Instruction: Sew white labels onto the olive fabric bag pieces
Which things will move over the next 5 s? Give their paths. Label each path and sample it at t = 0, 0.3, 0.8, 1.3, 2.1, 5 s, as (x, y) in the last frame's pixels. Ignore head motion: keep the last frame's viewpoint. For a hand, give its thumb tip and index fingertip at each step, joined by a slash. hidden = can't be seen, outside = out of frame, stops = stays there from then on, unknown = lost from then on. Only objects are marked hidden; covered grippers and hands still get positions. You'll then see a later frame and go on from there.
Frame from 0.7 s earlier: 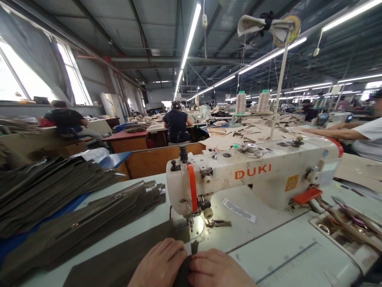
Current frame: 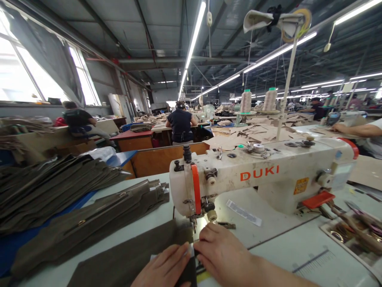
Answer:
olive fabric bag piece: (133, 259) (136, 253) (139, 249) (140, 245) (141, 245) (90, 216)
white printed label: (189, 250) (189, 244) (191, 239) (192, 234) (190, 232) hidden
right hand: (197, 257)/(199, 257) (193, 258)/(197, 253) (197, 248)/(199, 249) (202, 244)/(202, 248) (201, 243)/(201, 245) (200, 261)/(198, 272)

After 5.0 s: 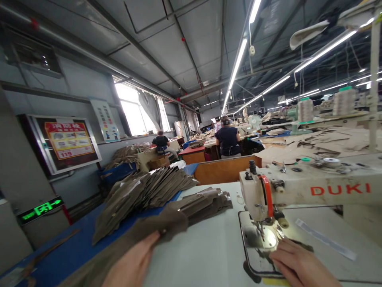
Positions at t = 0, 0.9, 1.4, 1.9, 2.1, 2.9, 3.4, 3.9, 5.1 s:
olive fabric bag piece: (128, 243) hidden hidden hidden (216, 242) (213, 241) (215, 240) (215, 239) (216, 235)
white printed label: (325, 239) (315, 231) (317, 230) (254, 251) (244, 244) (252, 247) (253, 249) (255, 248) (254, 243)
right hand: (273, 259)/(272, 269) (321, 239)/(315, 241) (336, 232)/(334, 238) (262, 257)/(262, 261) (261, 257)/(257, 254) outside/(257, 277) (260, 286)/(258, 277) outside/(258, 278) (266, 253)/(266, 254)

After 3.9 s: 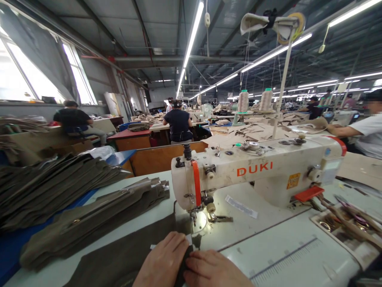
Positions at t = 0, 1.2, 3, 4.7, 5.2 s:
olive fabric bag piece: (131, 255) (134, 249) (147, 232) hidden (88, 211)
white printed label: (187, 240) (186, 235) (194, 221) hidden (102, 201)
left hand: (171, 254)/(190, 250) (181, 257)/(191, 239) (190, 245)/(194, 227) unknown
right hand: outside/(183, 277) (195, 244)/(195, 245) (199, 237)/(199, 238) (200, 247)/(198, 262) unknown

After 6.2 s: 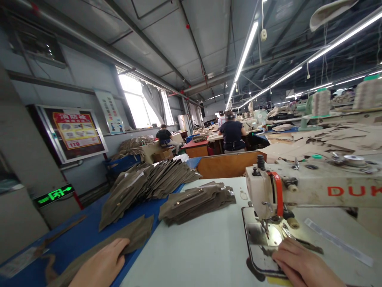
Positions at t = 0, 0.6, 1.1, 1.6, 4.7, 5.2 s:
white printed label: (338, 242) (338, 242) (338, 242) (338, 242) (332, 232) (331, 230)
left hand: (116, 257)/(129, 247) (119, 253)/(127, 244) (120, 249)/(129, 235) (119, 247)/(138, 230) unknown
right hand: (278, 260)/(276, 269) (277, 260)/(277, 273) (278, 259)/(278, 272) (277, 260)/(278, 273) (353, 237)/(350, 243) (358, 235)/(353, 240)

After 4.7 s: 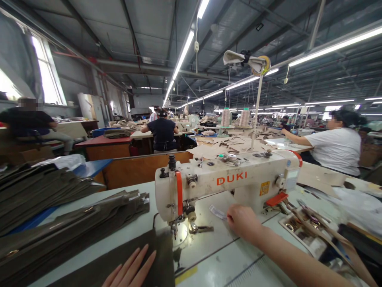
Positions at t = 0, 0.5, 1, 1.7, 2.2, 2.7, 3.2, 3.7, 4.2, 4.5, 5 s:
olive fabric bag piece: hidden hidden outside (97, 286) (103, 277) (105, 274) (106, 274) (106, 276) (108, 275) (112, 267) (117, 260)
white printed label: (223, 215) (222, 215) (166, 258) (165, 260) (172, 255) (171, 253) (172, 252) (170, 254) (169, 251) (172, 241) (174, 238)
right hand: (231, 215)/(230, 221) (233, 213)/(231, 218) (171, 266)/(166, 273) outside outside outside outside (179, 265)/(177, 267) (178, 260)/(177, 262) (177, 254)/(177, 253) (178, 254)/(180, 254)

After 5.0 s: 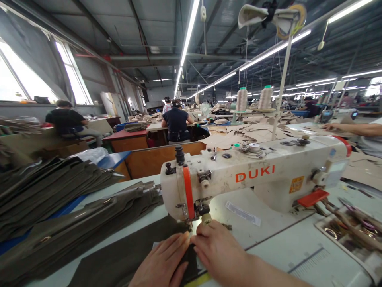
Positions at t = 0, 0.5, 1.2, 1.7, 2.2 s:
olive fabric bag piece: (133, 254) (133, 253) (129, 250) (43, 261) outside
white printed label: (187, 237) (188, 236) (185, 228) hidden hidden
left hand: (184, 265)/(192, 243) (185, 264)/(192, 242) (181, 250)/(187, 232) unknown
right hand: (194, 251)/(196, 250) (194, 250)/(196, 248) (197, 248)/(197, 252) (198, 262)/(196, 274) (195, 266)/(192, 278)

